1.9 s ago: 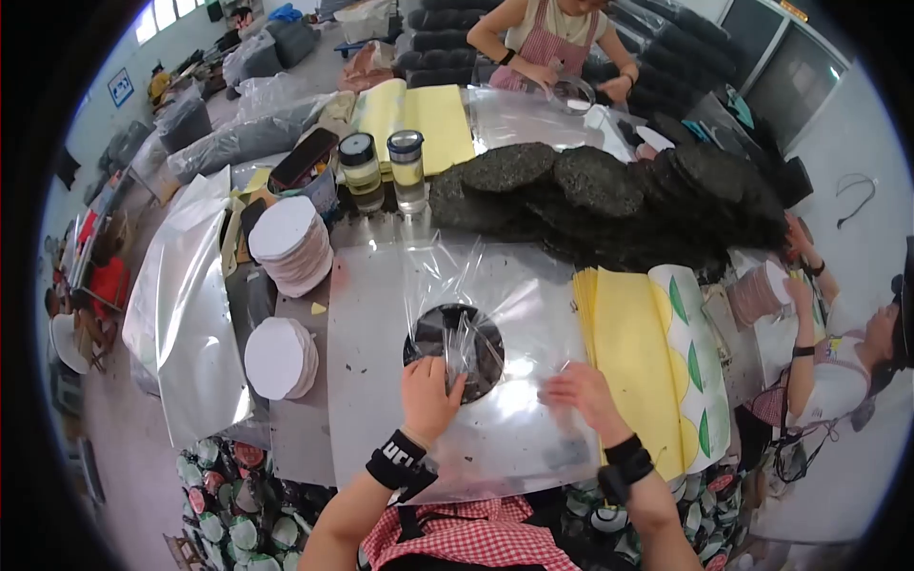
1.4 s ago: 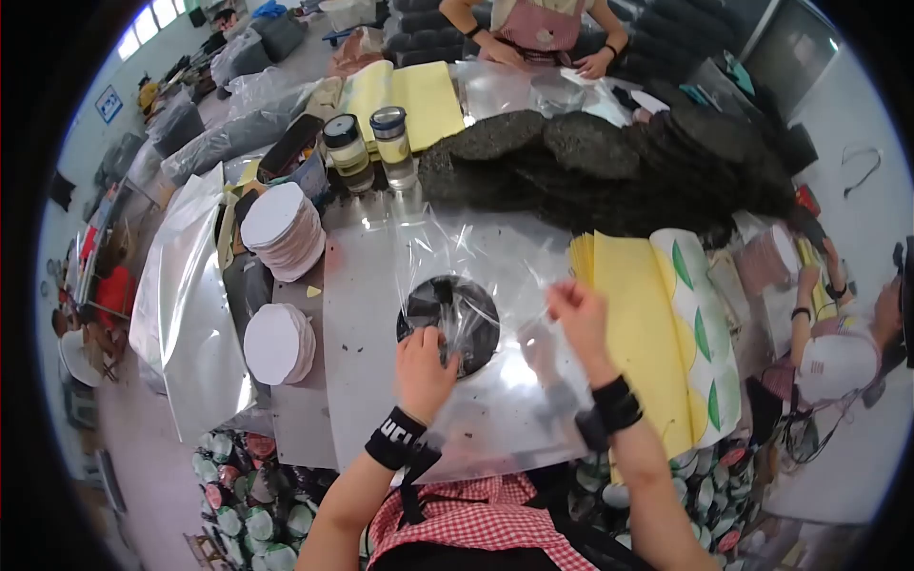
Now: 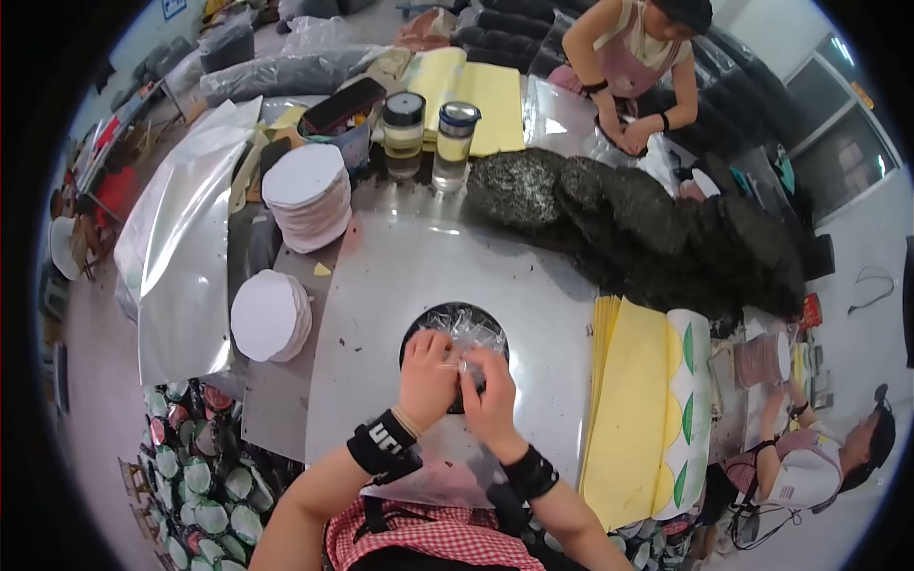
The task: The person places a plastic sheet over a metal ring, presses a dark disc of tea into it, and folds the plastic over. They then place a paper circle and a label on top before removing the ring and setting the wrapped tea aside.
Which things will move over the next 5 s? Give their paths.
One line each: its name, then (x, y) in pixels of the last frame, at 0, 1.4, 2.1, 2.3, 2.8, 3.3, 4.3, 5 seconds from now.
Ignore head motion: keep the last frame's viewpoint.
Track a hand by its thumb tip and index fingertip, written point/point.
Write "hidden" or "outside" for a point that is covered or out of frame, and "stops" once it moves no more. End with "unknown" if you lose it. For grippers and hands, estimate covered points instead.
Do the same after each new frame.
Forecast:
metal ring mold: (454, 357) (454, 357) (454, 357) (454, 357) (454, 357) (454, 357) (460, 412) (380, 500)
round green label: hidden (692, 481) (696, 480) (695, 479) (619, 404) (455, 360) hidden hidden
left hand: (455, 366)/(455, 348) (470, 383)/(471, 333) (472, 387)/(474, 335) (471, 386)/(474, 335) (478, 387)/(474, 336) (478, 389)/(486, 352) (408, 430)/(403, 398) (342, 441)/(342, 432)
right hand: (472, 364)/(474, 351) (668, 490)/(679, 485) (672, 488)/(679, 488) (681, 488)/(681, 488) (601, 433)/(632, 402) (456, 379)/(470, 316) (437, 399)/(431, 386) (426, 516)/(435, 494)

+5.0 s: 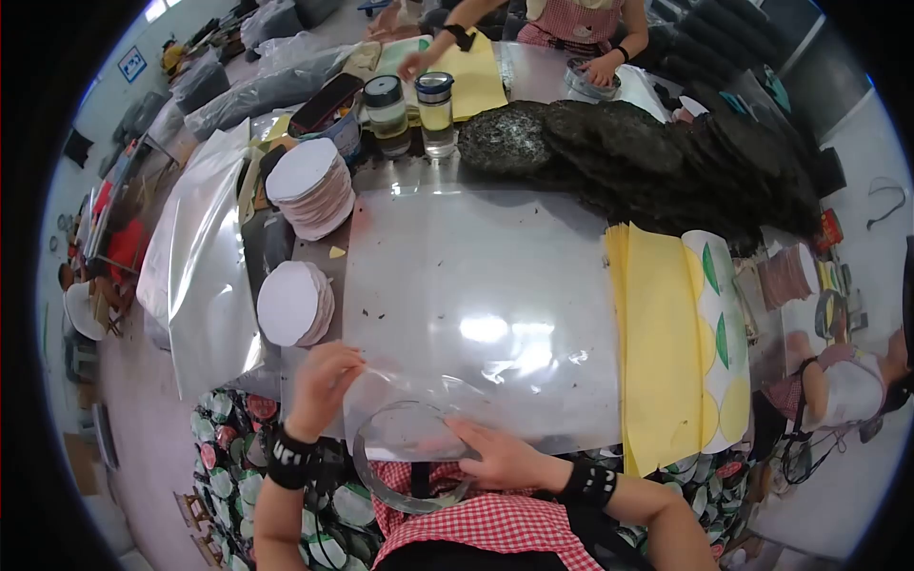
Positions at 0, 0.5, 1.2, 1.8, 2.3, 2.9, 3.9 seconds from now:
metal ring mold: (416, 455) (482, 307) stops
clear plastic sheet: (478, 328) (479, 307) (479, 307) (479, 307) (483, 310) (481, 287) (478, 272)
white paper circle: (290, 301) (290, 290) (480, 294) hidden hidden hidden hidden
dark tea disc: hidden hidden (548, 200) (477, 299) (478, 298) (481, 300) (479, 316)
left hand: (373, 401)/(371, 392) (312, 323)/(299, 302) (467, 363)/(477, 349) (460, 333)/(462, 267) (453, 388)/(440, 361) (490, 371)/(470, 306) (462, 317)/(448, 283)
right hand: (467, 470)/(473, 446) (533, 475)/(520, 464) (595, 270)/(583, 247) (488, 297)/(491, 267) (491, 328)/(490, 270) (500, 314)/(507, 284) (472, 309)/(470, 290)

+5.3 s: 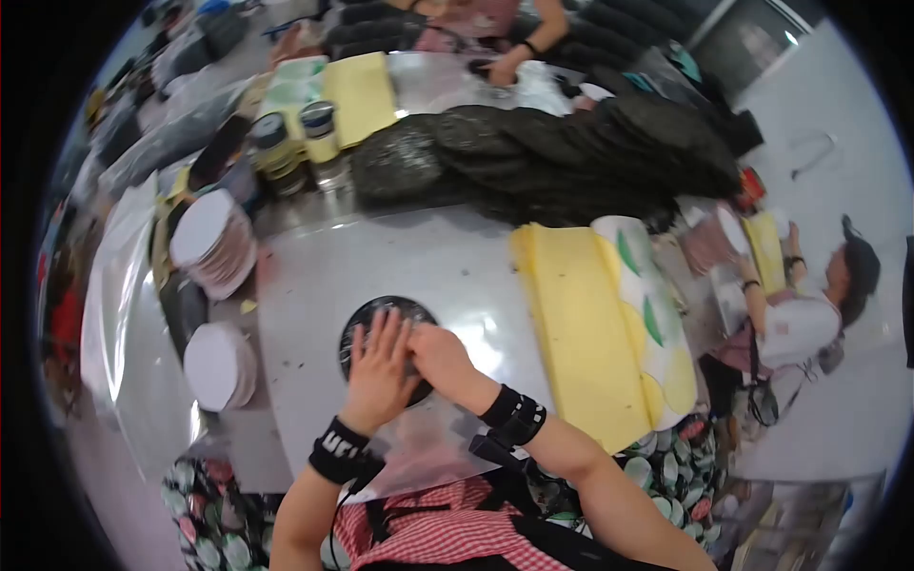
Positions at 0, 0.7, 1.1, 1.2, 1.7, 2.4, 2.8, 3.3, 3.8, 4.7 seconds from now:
metal ring mold: (390, 350) (390, 350) (390, 350) (390, 350) (390, 350) (437, 396) (417, 409) (417, 409) (417, 409) (380, 492)
clear plastic sheet: (390, 343) (401, 345) (377, 347) (385, 345) (392, 355) (367, 386) hidden hidden hidden hidden
dark tea disc: (390, 350) (390, 350) (390, 350) (390, 350) (390, 350) (367, 385) hidden hidden hidden hidden
round green label: (664, 317) (707, 339) (406, 355) (391, 350) (383, 352) (360, 396) hidden hidden hidden hidden
left hand: (418, 375)/(405, 322) (422, 373)/(405, 323) (417, 372)/(409, 330) (418, 376)/(415, 338) (345, 362)/(331, 328) (386, 426)/(384, 386) (360, 420)/(351, 399) (362, 421)/(359, 400) (325, 482)/(319, 474) (327, 493)/(323, 482)
right hand: (424, 350)/(421, 342) (699, 356)/(706, 355) (433, 398)/(438, 338) (411, 403)/(411, 339) (371, 388)/(356, 332) (385, 389)/(384, 371) (538, 477)/(540, 468) (550, 490)/(557, 487) (539, 427)/(540, 394) (445, 504)/(419, 488)

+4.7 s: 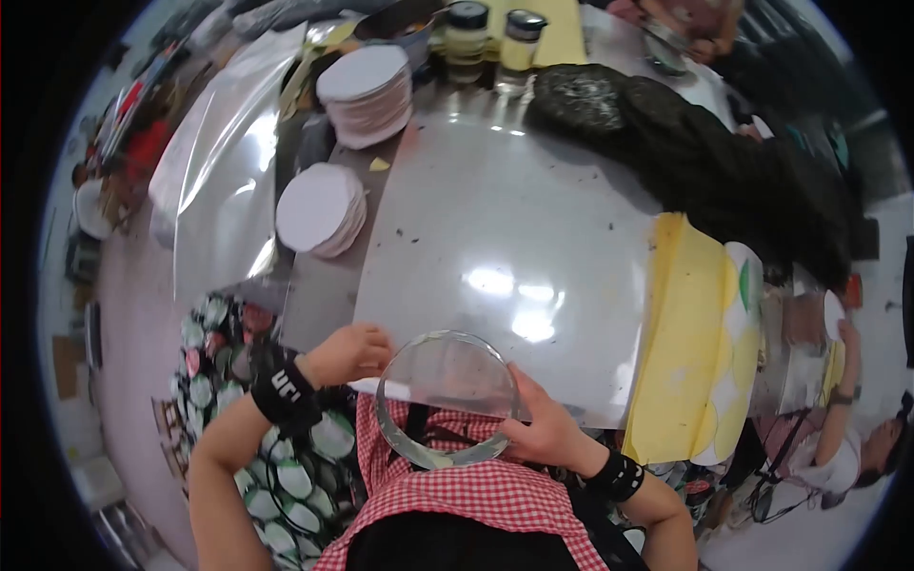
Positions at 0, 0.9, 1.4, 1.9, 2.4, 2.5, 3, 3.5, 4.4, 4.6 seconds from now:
metal ring mold: (446, 400) (523, 291) (521, 251) stops
clear plastic sheet: (503, 271) (506, 268) (511, 263) (515, 262) (515, 262) (515, 262) (515, 262) (515, 262) (521, 240) (532, 239)
white paper circle with red front: hidden hidden (316, 202) (319, 201) (406, 100) (520, 155) hidden hidden hidden hidden
dark tea disc: hidden hidden hidden hidden (755, 172) (729, 199) (529, 246) (517, 252) (515, 260) (515, 260)
left hand: (379, 379)/(381, 367) (371, 374)/(368, 364) (371, 357)/(377, 344) (324, 233)/(325, 219) (403, 135)/(404, 124) (454, 196)/(462, 176) (482, 307)/(499, 270) (489, 280)/(508, 223) (518, 329)/(507, 264) (517, 331)/(505, 274)
right hand: (501, 439)/(490, 412) (528, 367)/(542, 342) (522, 330)/(541, 299) (709, 232)/(733, 209) (763, 218)/(767, 203) (748, 247)/(745, 231) (530, 308)/(537, 259) (524, 246)/(532, 233) (573, 270)/(598, 255) (621, 319)/(631, 313)

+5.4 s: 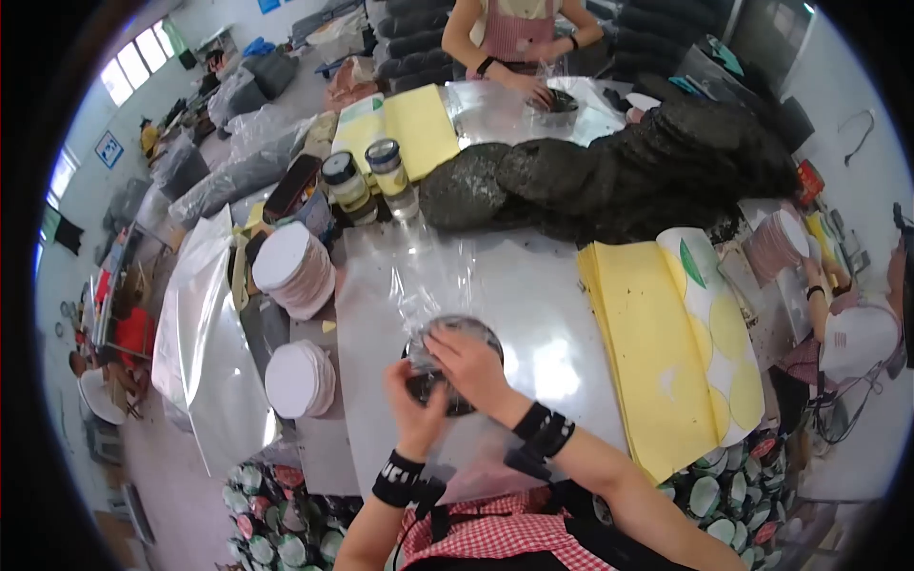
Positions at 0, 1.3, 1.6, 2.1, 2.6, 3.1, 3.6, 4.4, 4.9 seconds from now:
metal ring mold: (453, 367) (453, 367) (453, 367) (453, 367) (453, 367) (453, 367) (470, 412) (424, 447) (458, 361)
clear plastic sheet: (444, 338) (455, 365) (462, 366) (461, 365) (447, 374) (455, 375) hidden hidden hidden
round green label: (697, 258) (697, 258) (697, 258) (619, 277) (440, 374) (448, 374) hidden hidden hidden
clear plastic sheet: hidden hidden hidden hidden hidden hidden (438, 373) (456, 376) (464, 362)
left hand: (426, 383)/(404, 360) (472, 396)/(456, 351) (476, 396)/(459, 350) (479, 395)/(462, 352) (472, 397)/(467, 363) (423, 393)/(408, 363) (428, 444)/(414, 419) (370, 471)/(374, 467) (313, 407)/(301, 388)
right hand: (442, 363)/(447, 324) (474, 387)/(467, 377) (627, 295)/(635, 285) (619, 314)/(622, 314) (458, 389)/(454, 333) (439, 408)/(418, 371) (446, 415)/(439, 401) (468, 471)/(459, 446) (574, 482)/(564, 477)

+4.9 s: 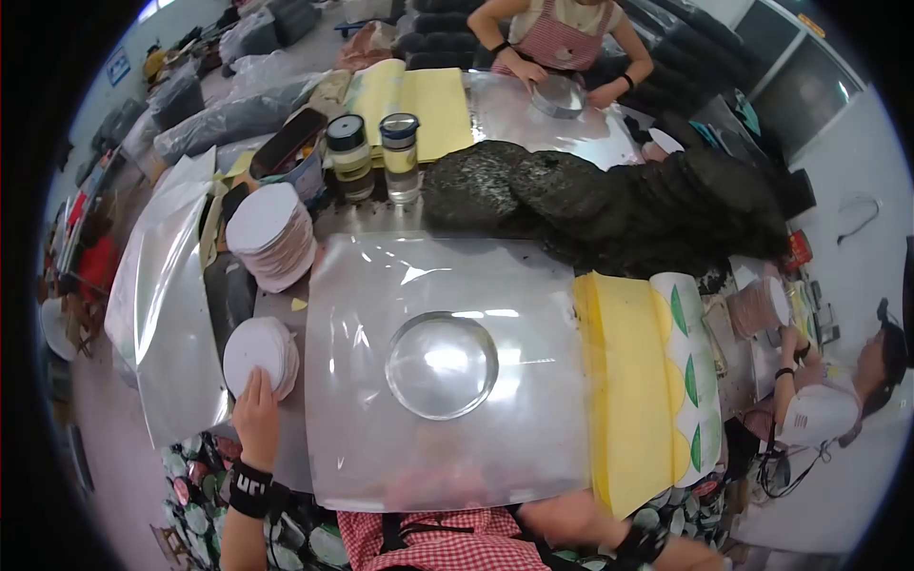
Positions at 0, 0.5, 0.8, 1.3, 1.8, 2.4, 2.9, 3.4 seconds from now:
clear plastic sheet: (446, 370) (446, 370) (446, 370) (446, 370) (443, 378) (440, 363) (462, 358) (448, 351)
white paper circle: (254, 358) (404, 363) hidden hidden hidden hidden hidden hidden
dark tea disc: hidden (558, 195) (451, 357) (442, 358) (441, 362) (440, 375) stops
left hand: (273, 394)/(263, 371) (387, 417)/(387, 408) (435, 414)/(435, 395) (430, 379)/(428, 326) (438, 450)/(424, 411) (444, 422)/(426, 375) (449, 409)/(437, 387) (433, 409)/(414, 369)
right hand: (541, 508)/(533, 503) (580, 214)/(579, 231) (505, 370)/(510, 384) (454, 366)/(454, 322) (449, 376)/(455, 334) (449, 394)/(459, 358) (564, 402)/(579, 382) (441, 401)/(435, 379)

